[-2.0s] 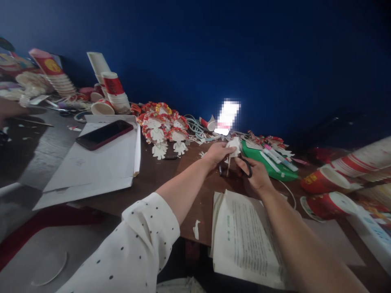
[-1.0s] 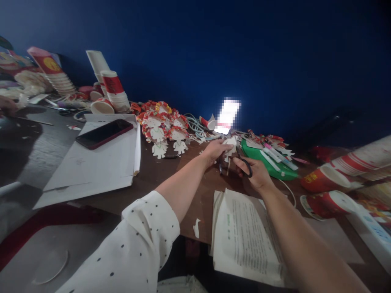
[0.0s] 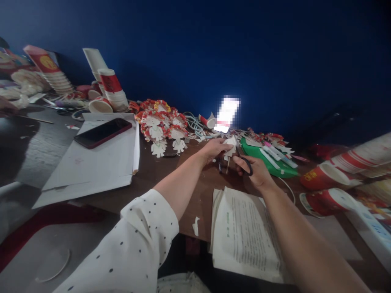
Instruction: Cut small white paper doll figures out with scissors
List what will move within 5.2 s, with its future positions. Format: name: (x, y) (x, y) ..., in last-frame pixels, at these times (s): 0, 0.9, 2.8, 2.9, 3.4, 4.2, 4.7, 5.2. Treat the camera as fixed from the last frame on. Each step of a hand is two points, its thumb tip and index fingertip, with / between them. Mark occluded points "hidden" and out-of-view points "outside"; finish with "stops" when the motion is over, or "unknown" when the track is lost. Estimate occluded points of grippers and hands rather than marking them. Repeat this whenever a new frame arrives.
black-handled scissors: (243, 159) (243, 158) (253, 151) (252, 152) (251, 153) (252, 152) stops
white paper doll cutout: (231, 145) (230, 145) (238, 150) (236, 150) (235, 150) (226, 146) (236, 149) (239, 145)
right hand: (232, 157)/(236, 166) (232, 157)/(238, 169) (240, 152)/(242, 147) (239, 152)/(240, 147) (238, 152)/(239, 147) (240, 150)/(242, 146) (240, 151)/(240, 147) (242, 150)/(243, 146)

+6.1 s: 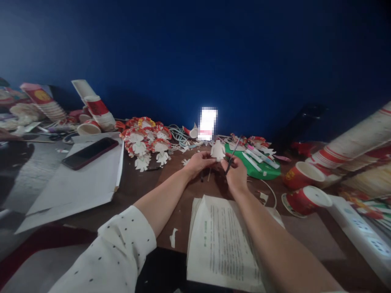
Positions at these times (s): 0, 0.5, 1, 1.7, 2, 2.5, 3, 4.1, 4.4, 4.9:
black-handled scissors: (232, 159) (234, 162) (234, 159) (223, 166) (220, 165) stops
white paper doll cutout: (218, 151) (215, 152) (219, 157) (209, 152) stops
right hand: (220, 158)/(224, 154) (223, 158)/(228, 153) (222, 157)/(225, 153) (213, 163)/(212, 165) (211, 164)/(212, 169) (210, 165)/(209, 165) (209, 165)/(211, 170) (209, 164)/(215, 175) (209, 164)/(211, 170) (210, 164)/(211, 170)

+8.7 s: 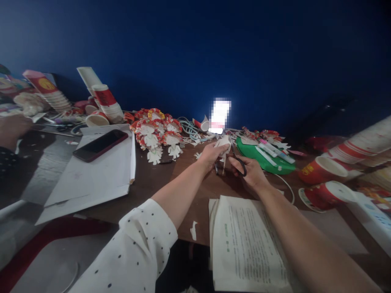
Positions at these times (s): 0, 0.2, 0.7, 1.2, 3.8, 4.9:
right hand: (228, 157)/(233, 169) (229, 157)/(231, 167) (227, 157)/(231, 169) (229, 158)/(230, 167) (227, 158)/(231, 170) (227, 157)/(225, 160)

